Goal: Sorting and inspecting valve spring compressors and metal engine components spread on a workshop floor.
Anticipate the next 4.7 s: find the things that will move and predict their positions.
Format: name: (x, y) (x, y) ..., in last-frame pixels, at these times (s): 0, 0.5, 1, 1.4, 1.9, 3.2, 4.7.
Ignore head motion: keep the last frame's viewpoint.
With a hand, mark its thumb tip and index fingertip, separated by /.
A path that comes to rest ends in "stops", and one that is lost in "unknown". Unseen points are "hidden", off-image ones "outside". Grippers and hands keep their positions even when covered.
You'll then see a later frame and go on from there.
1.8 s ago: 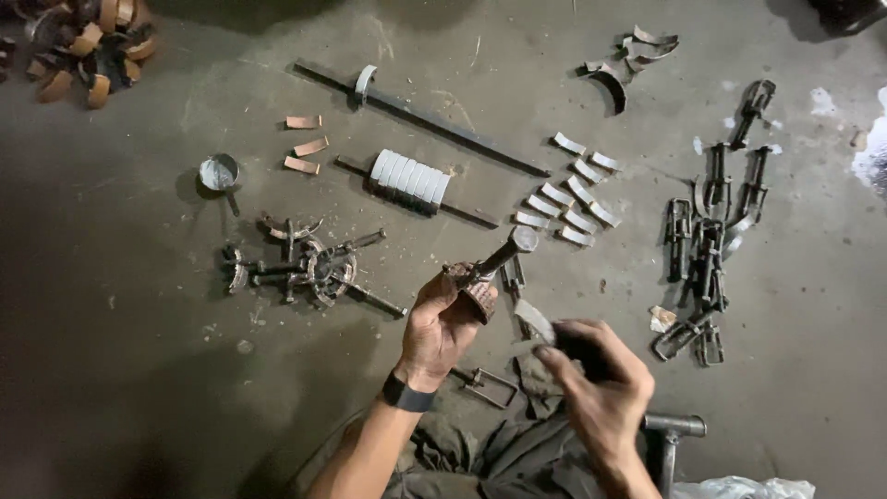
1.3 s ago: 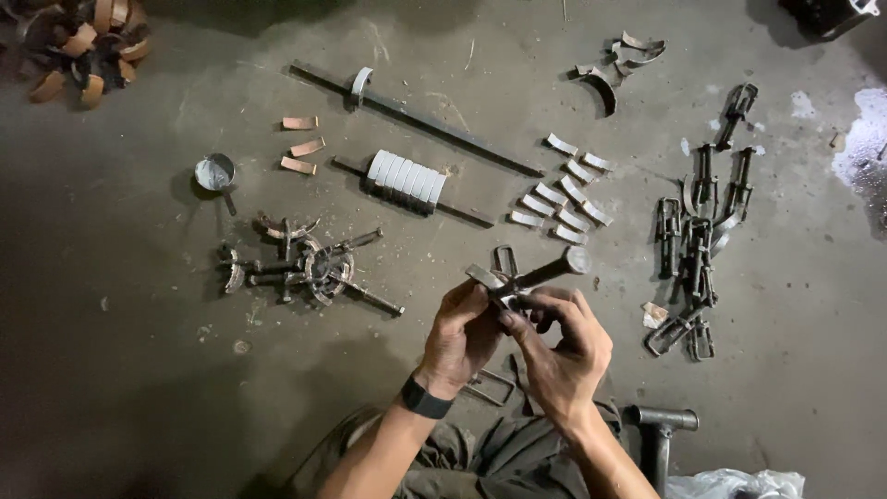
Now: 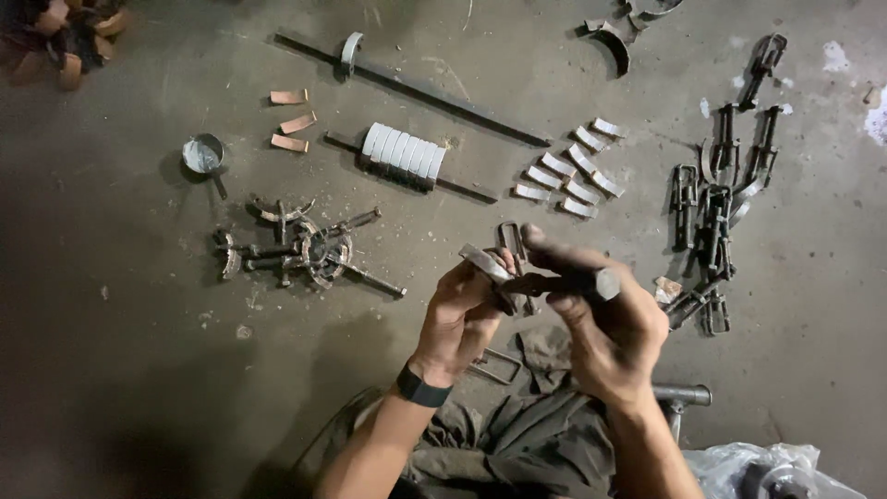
screw clamp with hex bolt and curved shoe: (538, 284) (545, 284) (536, 285) (542, 294) (538, 316) (523, 310) (510, 281)
curved gray metal shim: (482, 262) (485, 261) (489, 262) (507, 277) (514, 307) hidden (494, 270)
left hand: (479, 276)/(499, 259) (484, 275)/(501, 262) (493, 278)/(498, 261) (518, 289)/(516, 270) (521, 314)/(521, 295) (488, 309)/(506, 267) (515, 315)/(521, 283)
right hand: (552, 302)/(565, 262) (520, 308)/(534, 283) (616, 299)/(634, 260) (576, 316)/(586, 303) (566, 332)/(578, 341) (542, 327)/(542, 349) (511, 296)/(512, 250)

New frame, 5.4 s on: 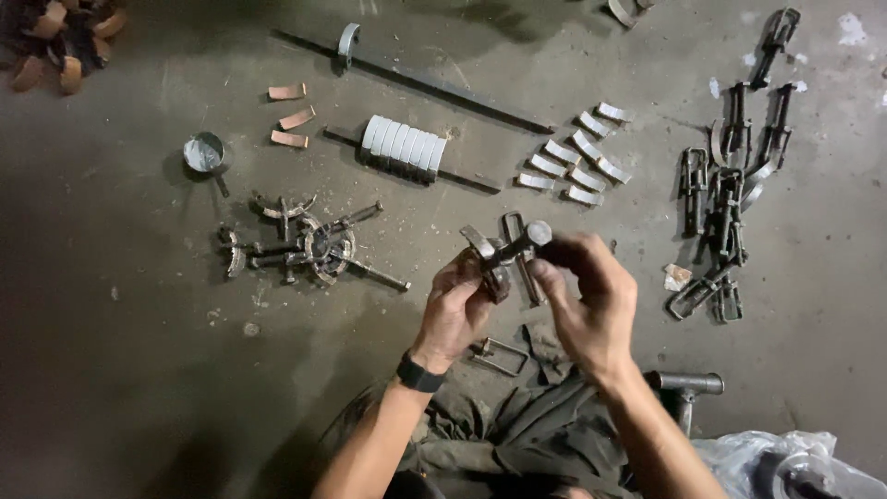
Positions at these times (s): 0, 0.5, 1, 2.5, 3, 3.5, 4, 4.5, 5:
screw clamp with hex bolt and curved shoe: (506, 255) (533, 273) (533, 274) (535, 286) (523, 282) (528, 267) (401, 286) (455, 300) (488, 323)
curved gray metal shim: (477, 243) (484, 253) (484, 256) (501, 266) hidden hidden hidden (455, 281) (473, 273)
dark U-frame screw clamp: (521, 258) (521, 258) (521, 258) (521, 258) (521, 258) (521, 258) (521, 258) (565, 258) (513, 374)
left hand: (478, 270)/(493, 253) (477, 273)/(492, 259) (479, 269)/(494, 257) (507, 275)/(509, 259) (494, 292)/(486, 245) (497, 263)/(509, 231) (422, 293)/(411, 282) (465, 312)/(454, 292) (471, 349)/(489, 316)
right hand: (525, 273)/(542, 231) (509, 303)/(520, 285) (515, 304)/(529, 286) (573, 307)/(594, 307) (551, 309)/(560, 300) (546, 295)/(546, 315) (498, 320)/(512, 293) (543, 254)/(539, 222) (520, 408)/(502, 392)

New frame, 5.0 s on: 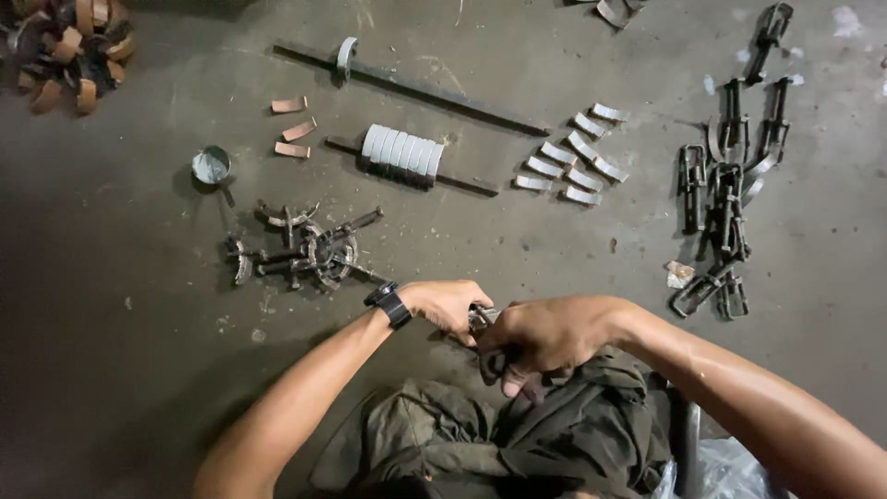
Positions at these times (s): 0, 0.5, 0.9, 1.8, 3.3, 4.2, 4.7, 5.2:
screw clamp with hex bolt and curved shoe: (482, 320) (484, 281) (472, 263) (390, 275) (454, 296) (465, 298) (442, 269) (453, 294)
curved gray metal shim: (466, 271) (485, 261) (468, 243) hidden hidden hidden hidden hidden
dark U-frame screw clamp: (496, 360) (517, 299) (497, 283) (471, 249) (505, 278) stops
U-frame screw clamp with pale bolt head: (483, 343) (483, 343) (483, 343) (483, 343) (519, 287) (540, 300) (551, 306) (526, 289)
left hand: (466, 346)/(483, 313) (479, 290)/(473, 268) (480, 265)/(464, 256) (421, 281)/(403, 259) (419, 299)/(436, 276) (433, 299)/(448, 278) (424, 291)/(424, 270) (428, 302)/(431, 288)
right hand: (506, 396)/(490, 382) (512, 322)/(503, 312) (488, 291)/(485, 285) (499, 273)/(492, 279) (552, 309)/(546, 257) (576, 339)/(605, 297) (566, 336)/(569, 282) (536, 310)/(528, 266)

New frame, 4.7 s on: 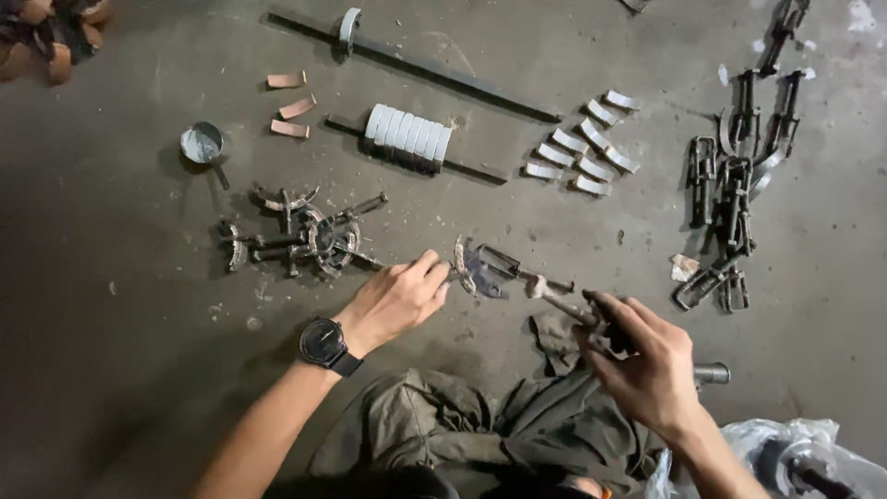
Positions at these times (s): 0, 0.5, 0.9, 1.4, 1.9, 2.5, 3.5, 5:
screw clamp with hex bolt and curved shoe: (460, 269) (473, 294) (297, 231) (284, 245) stops
U-frame screw clamp with pale bolt head: (571, 309) (541, 290) (489, 311) (482, 327) stops
screw clamp with long hex bolt: hidden hidden hidden (773, 226) (755, 214) (885, 201) (426, 237) (475, 224)
brake shoe with white lining: (439, 147) (439, 147) (439, 147) (439, 147) (439, 147) (439, 147) (439, 147) (511, 284)
left hand: (441, 291)/(441, 269) (446, 303)/(449, 288) (297, 247)/(299, 249) (374, 225)/(367, 215) (525, 259)/(514, 244) (537, 281)/(535, 273) (415, 283)/(416, 276) (472, 279)/(474, 227)
right hand: (592, 344)/(599, 290) (557, 314)/(552, 270) (497, 330)/(506, 298) (678, 262)/(688, 251) (771, 212)/(788, 208) (885, 201)/(870, 197) (472, 203)/(474, 198) (537, 326)/(547, 310)

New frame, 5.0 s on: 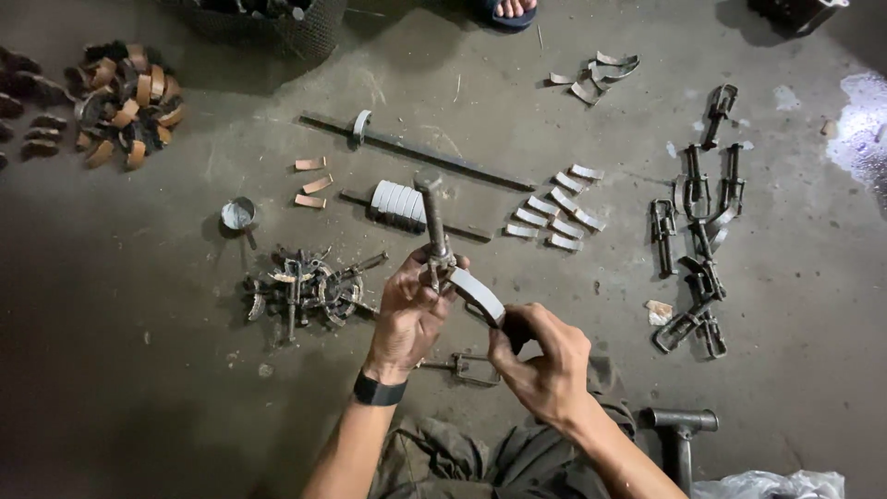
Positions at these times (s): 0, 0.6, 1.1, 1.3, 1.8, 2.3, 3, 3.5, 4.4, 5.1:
screw clamp with long hex bolt: (437, 238) (455, 243) (470, 259) (473, 260) (461, 257) (453, 250) (510, 295) (521, 304) (496, 270) (475, 264)
brake shoe with white lining: (477, 297) (450, 283) (467, 289) (469, 289) (447, 270) (443, 267) (463, 285) (470, 293) (477, 283) (459, 283)
curved silver metal strip: (521, 230) (521, 230) (521, 230) (521, 230) (515, 221) (526, 247) (507, 282) (491, 311) hidden hidden
left hand: (440, 291)/(443, 250) (439, 289)/(432, 246) (441, 279)/(460, 270) (451, 283)/(466, 267) (429, 273)/(445, 248) (426, 270)/(441, 247) (465, 302)/(476, 270) (473, 311)/(483, 280) (459, 272)/(475, 274) (439, 274)/(452, 279)
right hand: (498, 329)/(504, 313) (480, 314)/(476, 293) (469, 266)/(472, 249) (473, 265)/(475, 241) (504, 221)/(505, 167) (524, 236)/(530, 230) (497, 316)/(511, 300) (488, 320)/(506, 307) (573, 252)/(570, 218) (673, 306)/(664, 315)

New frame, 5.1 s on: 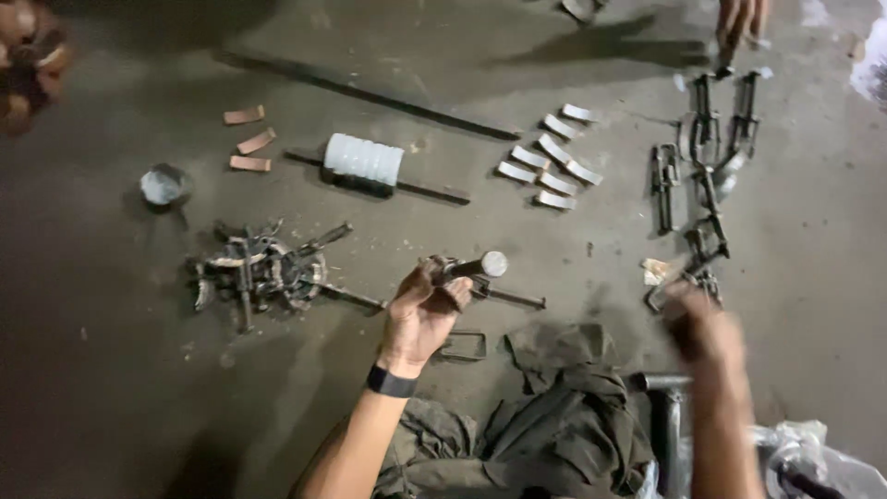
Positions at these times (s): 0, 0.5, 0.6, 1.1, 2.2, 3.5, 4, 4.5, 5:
screw clamp with long hex bolt: (464, 270) (454, 265) (453, 267) (466, 261) (474, 280) (479, 288) (484, 292) (496, 302) (492, 300)
brake shoe with white lining: (446, 284) (438, 289) (437, 289) (447, 285) (454, 295) (418, 276) (433, 275) (455, 288) (462, 278)
curved gray metal shim: hidden (500, 316) (500, 318) (459, 291) (434, 281) (423, 274) (443, 272) (466, 286) (471, 273)
left hand: (422, 276)/(437, 278) (409, 281)/(427, 268) (409, 282)/(425, 272) (420, 275)/(437, 259) (432, 283)/(451, 264) (433, 288)/(436, 263) (457, 291)/(457, 270) (479, 302)/(475, 279) (462, 305)/(461, 264)
right hand: (682, 289)/(672, 298) (505, 330)/(509, 320) (512, 326)/(512, 315) (473, 311)/(485, 301) (462, 292)/(468, 256) (550, 298)/(538, 285) (525, 314)/(529, 308) (524, 317)/(537, 329) (518, 320)/(529, 315)

